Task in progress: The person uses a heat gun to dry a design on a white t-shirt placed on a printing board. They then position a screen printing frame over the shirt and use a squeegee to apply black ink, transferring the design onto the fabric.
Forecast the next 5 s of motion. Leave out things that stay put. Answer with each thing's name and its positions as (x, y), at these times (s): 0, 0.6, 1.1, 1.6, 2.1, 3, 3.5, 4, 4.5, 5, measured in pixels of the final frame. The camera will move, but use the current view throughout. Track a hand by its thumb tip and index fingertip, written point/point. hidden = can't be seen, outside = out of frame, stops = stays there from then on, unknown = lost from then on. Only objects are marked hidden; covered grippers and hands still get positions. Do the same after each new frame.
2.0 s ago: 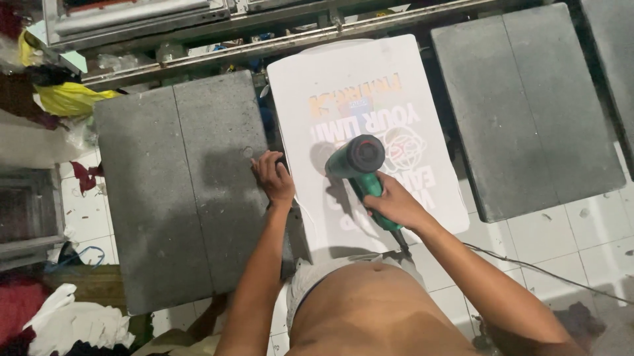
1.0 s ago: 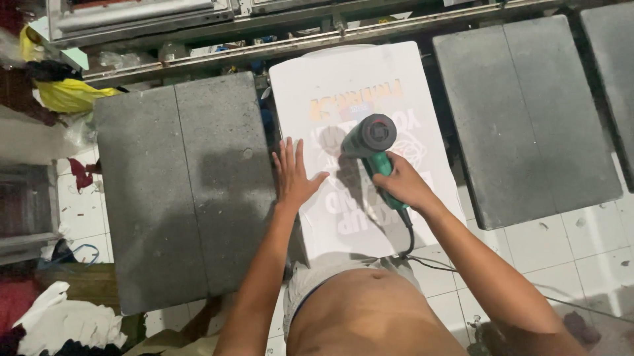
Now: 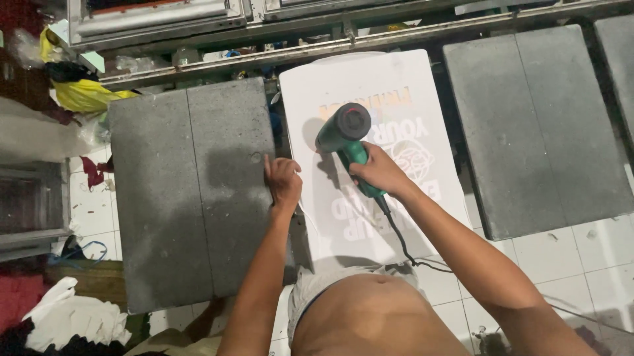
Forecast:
green heat gun: (347, 134) (363, 122) (372, 133) (380, 122) (386, 115) (422, 127) (411, 112) (428, 112) (439, 124) (432, 110)
left hand: (291, 167)/(298, 172) (301, 167)/(310, 171) (303, 158)/(311, 151) (330, 149)/(305, 118) (328, 155)/(326, 135) (337, 169)/(335, 153) (342, 167)/(337, 144) (348, 170)/(346, 147) (349, 171)/(354, 158) (342, 143)/(318, 116)
right hand: (348, 172)/(348, 160) (361, 158)/(362, 146) (370, 171)/(370, 162) (375, 159)/(377, 148) (381, 150)/(379, 140) (414, 165)/(414, 155) (402, 149)/(403, 140) (416, 147)/(417, 139) (432, 161)/(432, 150) (422, 146)/(422, 137)

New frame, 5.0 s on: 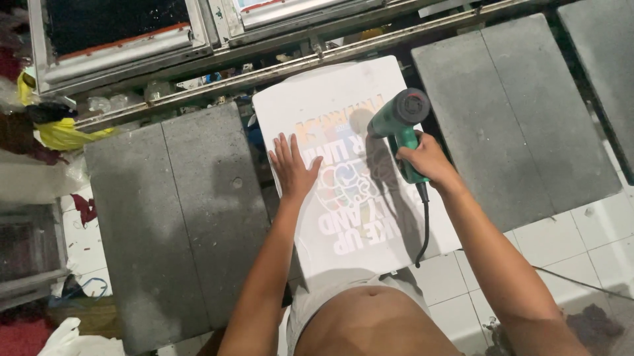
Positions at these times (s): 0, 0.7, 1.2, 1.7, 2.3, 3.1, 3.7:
green heat gun: (401, 120) (424, 119) (442, 123) (433, 110) (466, 138) (585, 172) (606, 129)
left hand: (320, 159)/(293, 136) (306, 157)/(294, 137) (304, 165)/(295, 146) (315, 183)/(310, 171) (314, 178)/(309, 164) (316, 174)/(301, 154) (312, 172)/(299, 154)
right hand: (395, 157)/(396, 147) (411, 155)/(413, 150) (432, 160)/(432, 153) (422, 144)/(424, 137) (450, 170)/(453, 165) (580, 179)/(581, 184) (582, 154)/(586, 156)

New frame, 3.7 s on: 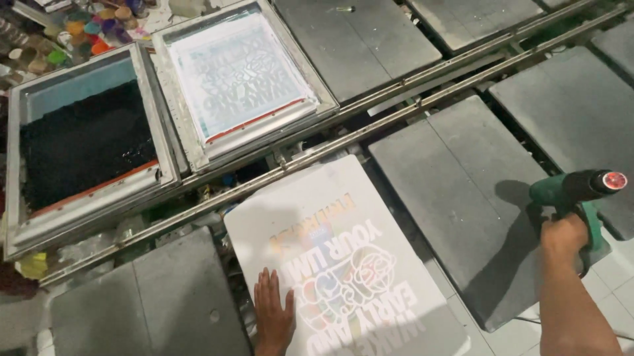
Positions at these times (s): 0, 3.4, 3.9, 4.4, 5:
green heat gun: (570, 195) (548, 193) stops
screen printing frame with black ink: (87, 143) (348, 260) (352, 293) (342, 283) (345, 287)
aluminum squeegee with orange blade: (94, 201) outside outside outside outside
right hand: (557, 220)/(562, 222) (471, 321)/(469, 312) (480, 338)/(477, 330) (466, 322)/(465, 309) (461, 316)/(469, 322)

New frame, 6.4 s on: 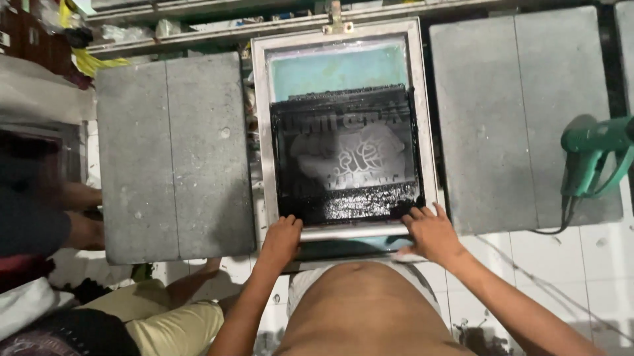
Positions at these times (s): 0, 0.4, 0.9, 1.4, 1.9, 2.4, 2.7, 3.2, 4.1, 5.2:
aluminum squeegee with orange blade: (353, 232) (354, 236) (353, 231) (354, 231) (356, 229) (344, 118) (347, 141) (349, 178) (346, 162) (347, 184)
left hand: (296, 243)/(297, 232) (295, 239)/(295, 240) (290, 249)/(296, 235) (294, 233)/(296, 230) (291, 228)/(294, 227) (282, 126)/(286, 124) (288, 147)/(287, 148) (288, 184)/(290, 180) (284, 175)/(286, 167) (286, 188)/(287, 186)
right hand: (404, 242)/(405, 222) (417, 246)/(405, 231) (421, 246)/(408, 223) (416, 223)/(406, 217) (422, 223)/(413, 214) (404, 124)/(401, 111) (407, 151)/(401, 133) (411, 186)/(402, 167) (410, 171)/(401, 155) (410, 189)/(399, 172)

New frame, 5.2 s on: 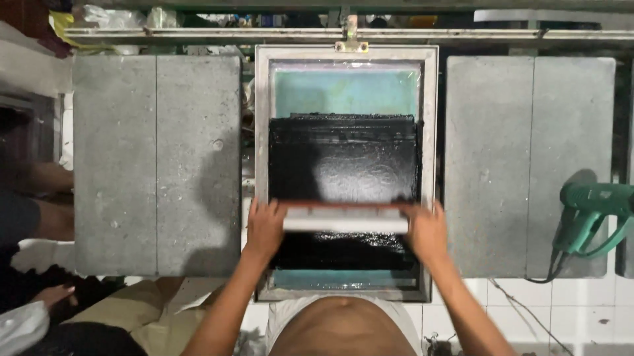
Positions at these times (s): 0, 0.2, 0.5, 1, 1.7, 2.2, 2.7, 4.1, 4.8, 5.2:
aluminum squeegee with orange blade: (346, 219) (344, 244) (349, 163) (347, 150) (345, 244) (349, 125) (348, 124) (344, 272) (342, 285) (344, 280)
left hand: (282, 215)/(283, 214) (279, 242)/(282, 237) (282, 168)/(284, 165) (279, 158)/(281, 152) (278, 245)/(280, 241) (280, 122)/(281, 122) (278, 129)/(280, 128) (280, 266)/(283, 263) (303, 310)/(286, 281) (254, 273)/(257, 282)
right hand: (409, 230)/(401, 211) (409, 260)/(401, 235) (409, 179)/(406, 161) (413, 162)/(407, 147) (411, 258)/(400, 237) (413, 136)/(409, 122) (413, 137)/(408, 124) (410, 274)/(398, 270) (382, 309)/(398, 284) (439, 286)/(432, 285)

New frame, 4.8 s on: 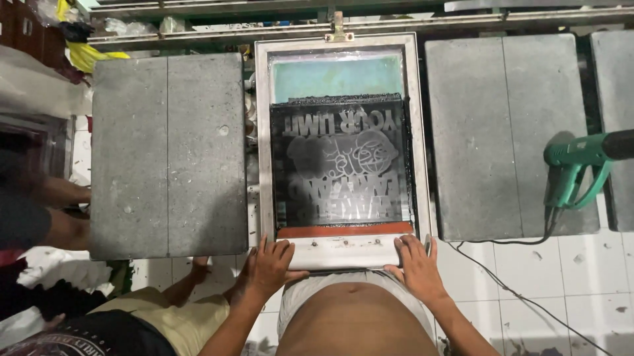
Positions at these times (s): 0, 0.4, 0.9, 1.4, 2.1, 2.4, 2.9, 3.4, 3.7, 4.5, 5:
screen printing frame with black ink: (341, 150) (341, 153) (342, 152) (341, 154) (297, 56) (251, 29) (205, 10) (239, 37) (310, 109) (343, 161) (340, 151)
aluminum squeegee with orange blade: (345, 247) (347, 248) (347, 247) (348, 249) (296, 136) (249, 92) (206, 68) (251, 120) (316, 207) (344, 257) (344, 244)
left hand: (310, 275)/(292, 246) (261, 245)/(264, 256) (260, 244)/(262, 256) (254, 242)/(264, 248) (182, 135)/(196, 150) (131, 97)/(147, 113) (111, 77)/(121, 93) (156, 130)/(161, 141) (222, 206)/(231, 216) (253, 246)/(259, 259) (260, 236)/(260, 245)
right hand: (385, 268)/(398, 243) (438, 245)/(432, 249) (439, 243)/(427, 258) (446, 235)/(441, 259) (414, 114)/(406, 138) (360, 59)/(357, 85) (304, 27)/(303, 56) (345, 87)/(344, 107) (412, 191)/(410, 211) (440, 249)/(435, 267) (431, 230)/(433, 239)

